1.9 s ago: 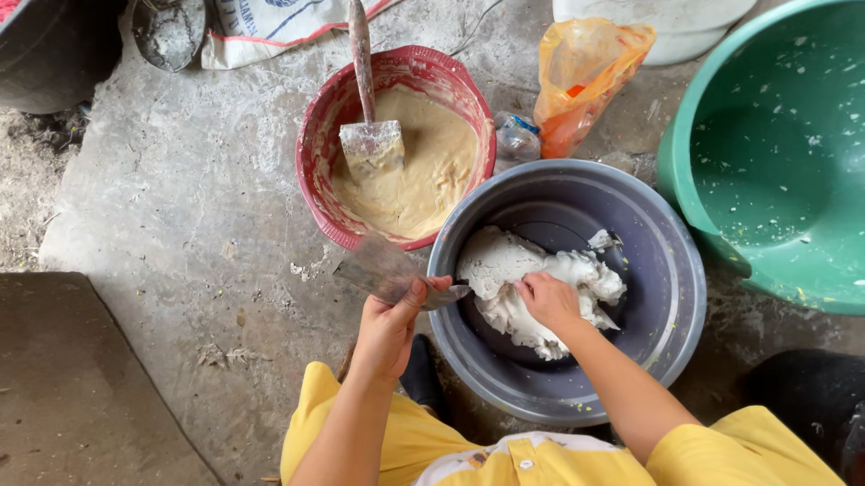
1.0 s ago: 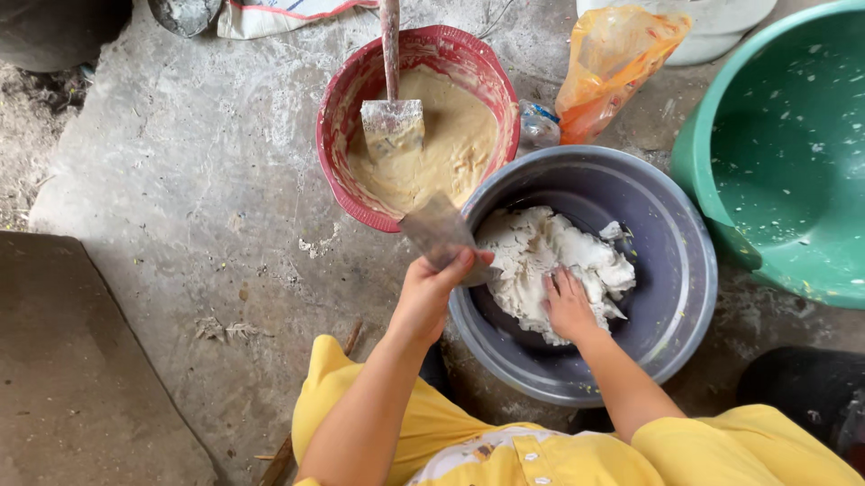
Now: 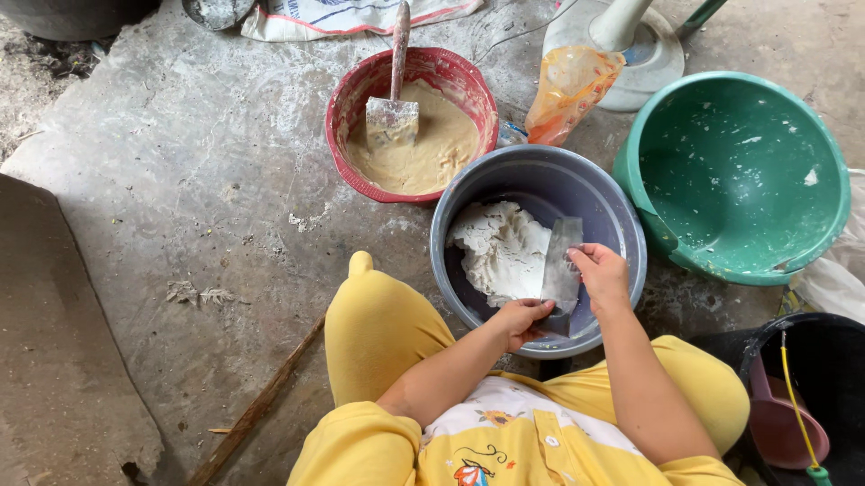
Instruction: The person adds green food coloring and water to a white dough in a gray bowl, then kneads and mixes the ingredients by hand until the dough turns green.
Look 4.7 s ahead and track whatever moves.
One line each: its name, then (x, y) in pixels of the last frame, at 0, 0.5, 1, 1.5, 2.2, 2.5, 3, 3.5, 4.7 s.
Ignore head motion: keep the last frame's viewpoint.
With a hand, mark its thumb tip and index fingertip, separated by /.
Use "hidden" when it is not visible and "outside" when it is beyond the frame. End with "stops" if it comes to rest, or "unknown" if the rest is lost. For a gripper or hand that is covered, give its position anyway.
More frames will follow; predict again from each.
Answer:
small clear plastic packet of green coloring: (561, 270) (552, 286) (550, 299) (553, 301) (558, 303) (559, 303) stops
left hand: (557, 297)/(558, 301) (554, 311)/(557, 316) (550, 321)/(557, 325) (558, 317)/(567, 325) (568, 319)/(572, 325) (570, 319)/(573, 326) (571, 317)/(575, 322) (578, 321)/(582, 327) (575, 322)/(579, 328)
right hand: (567, 246)/(568, 245) (552, 254)/(556, 259) (544, 266)/(553, 269) (545, 265)/(556, 270) (546, 269)/(557, 274) (546, 272)/(557, 277) (553, 263)/(563, 272) (559, 264)/(572, 268) (555, 266)/(565, 271)

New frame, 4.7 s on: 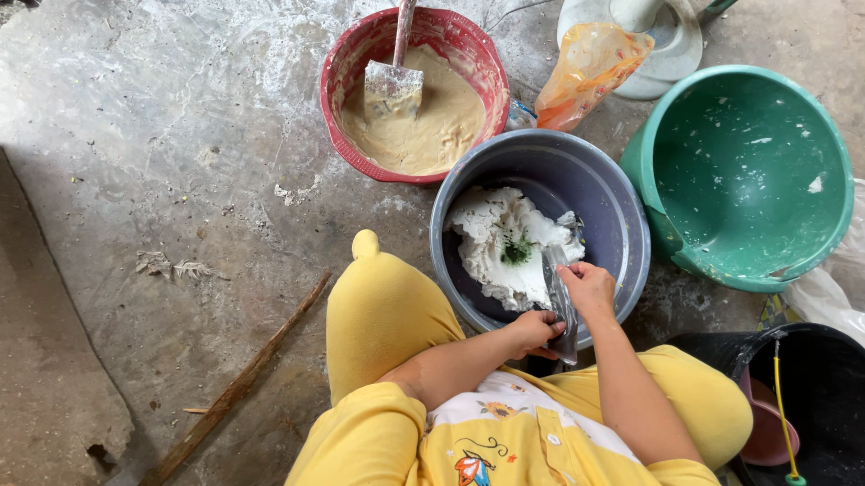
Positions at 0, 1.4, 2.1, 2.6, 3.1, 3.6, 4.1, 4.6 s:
small clear plastic packet of green coloring: (560, 301) hidden hidden hidden (668, 232) stops
orange plastic bag: (589, 72) (589, 79) (576, 126) (592, 127) (601, 101) stops
pink water dipper: (766, 431) (766, 431) (766, 431) (766, 431) (766, 431) (766, 431) (766, 431) (718, 426)
left hand: (570, 322)/(573, 328) (437, 217)/(439, 205) (395, 296)/(395, 284) (416, 254)/(418, 239) (461, 187)/(457, 176) (470, 171)/(464, 160) (395, 150)/(394, 140) (366, 155)/(370, 148)
right hand: (555, 264)/(564, 270) (622, 105)/(625, 101) (544, 141)/(546, 141) (561, 141)/(562, 141) (521, 255)/(518, 255) (517, 259)/(524, 250) (757, 315)/(782, 295) (745, 440)/(763, 409)

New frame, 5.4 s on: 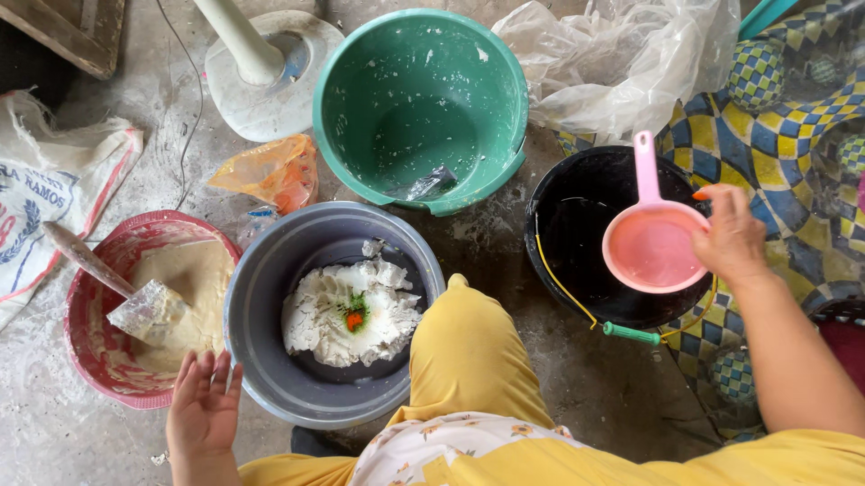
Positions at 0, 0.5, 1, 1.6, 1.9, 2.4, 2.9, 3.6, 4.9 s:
pink water dipper: (655, 243) (531, 205) (300, 297) (280, 310) (281, 305) (289, 295) (280, 284) (279, 285) (646, 218)
left hand: (195, 367)/(193, 351) (396, 249)/(390, 223) (279, 328)/(255, 288) (271, 336)/(241, 295) (273, 332)/(242, 290) (278, 323)/(248, 282) (267, 317)/(232, 275) (256, 318)/(218, 278) (306, 231)/(274, 220)
right hand: (700, 228)/(703, 190) (576, 192)/(583, 148) (350, 258)/(352, 252) (321, 315)/(321, 309) (327, 314)/(329, 306) (328, 299)/(330, 303) (332, 294)/(335, 299) (324, 299)/(330, 296) (665, 232)/(666, 221)

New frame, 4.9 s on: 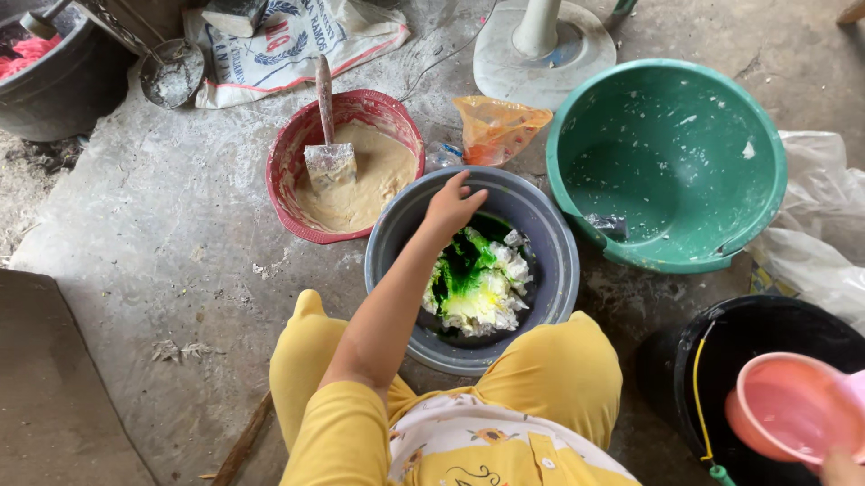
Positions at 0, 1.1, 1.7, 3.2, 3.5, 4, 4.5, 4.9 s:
lump of dough: (476, 283) (476, 283) (476, 286) (463, 312) (472, 299) (475, 295) (469, 288) (483, 310)
pink water dipper: (795, 408) (723, 397) (723, 397) hidden hidden hidden hidden hidden
left hand: (489, 193)/(467, 167) (444, 242)/(434, 221) (425, 302)/(450, 242) (428, 335)/(428, 338) (453, 295)/(452, 301) (443, 273)/(436, 255) (442, 268)/(447, 220) (477, 334)/(489, 317)
right hand: (811, 435)/(817, 426) (720, 376)/(751, 371) (497, 336)/(513, 276) (462, 340)/(453, 324) (461, 297)/(465, 288) (454, 293)/(466, 241) (465, 254)/(473, 221) (494, 354)/(501, 308)

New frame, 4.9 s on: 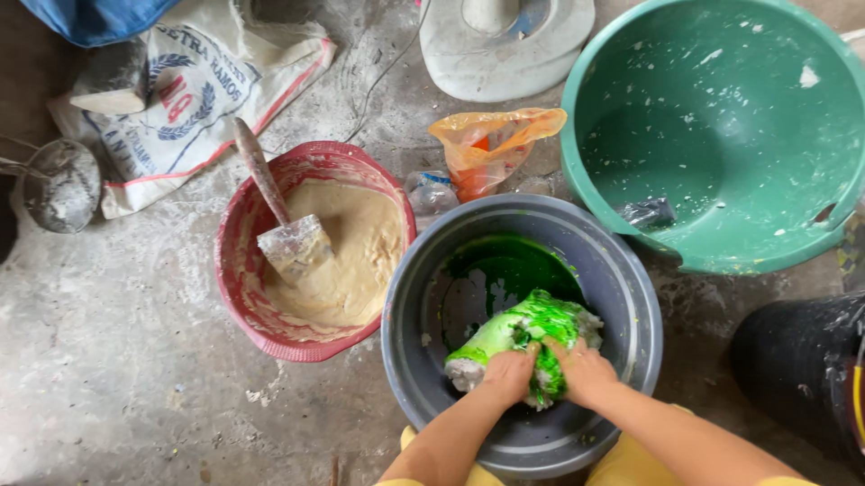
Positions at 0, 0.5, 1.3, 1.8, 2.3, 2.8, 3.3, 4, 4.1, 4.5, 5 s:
lump of dough: (527, 343) (523, 324) (516, 322) (519, 357) (511, 335) (513, 334) (506, 331) (518, 344) (518, 342) (516, 318) (510, 328)
left hand: (527, 369)/(533, 344) (527, 297)/(524, 303) (510, 289)/(476, 246) (496, 410)/(492, 375) (473, 319)/(472, 317) (474, 302)/(464, 255) (481, 300)/(472, 256) (512, 342)/(511, 338) (508, 344)/(509, 334) (517, 333)/(515, 294) (499, 314)/(474, 276)
right hand: (559, 392)/(545, 333) (538, 329)/(531, 306) (528, 289)/(524, 240) (503, 413)/(487, 365) (481, 365)/(471, 306) (486, 313)/(512, 256) (493, 303)/(509, 247) (553, 336)/(547, 298) (546, 329)/(545, 289) (544, 334)/(547, 269) (528, 295)/(516, 252)

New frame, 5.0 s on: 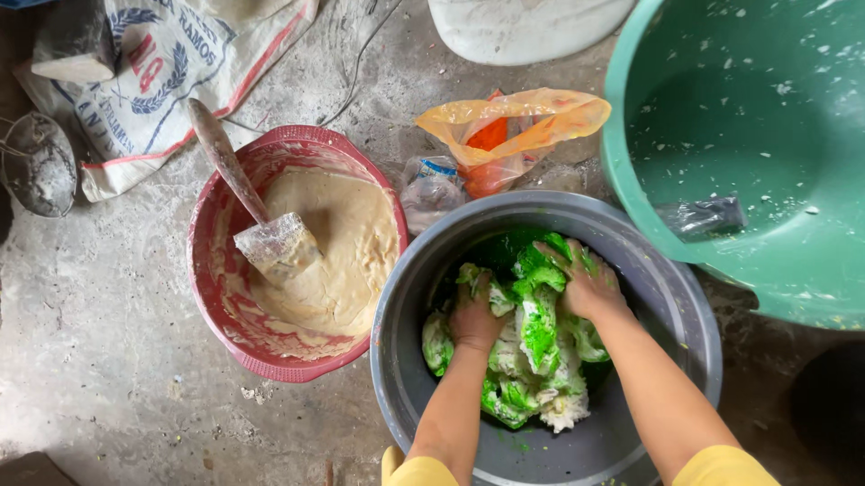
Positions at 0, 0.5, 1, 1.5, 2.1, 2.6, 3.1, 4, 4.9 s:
lump of dough: (524, 331) (521, 337) (531, 359) (534, 355) (532, 375) (525, 355) (529, 346) (547, 341) (537, 334)
left hand: (514, 310)/(487, 266) (504, 299)/(498, 242) (515, 412)/(508, 369) (488, 362)/(489, 361) (451, 342)/(453, 319) (443, 372)/(443, 355) (450, 364)/(448, 349) (458, 359)/(460, 339) (457, 363)/(460, 340)
right hand: (548, 292)/(537, 242) (537, 280)/(525, 237) (543, 424)/(525, 368) (518, 388)/(515, 369) (579, 375)/(602, 354) (601, 274)/(604, 259) (484, 264)/(493, 255) (505, 380)/(496, 338) (618, 251)/(605, 246)

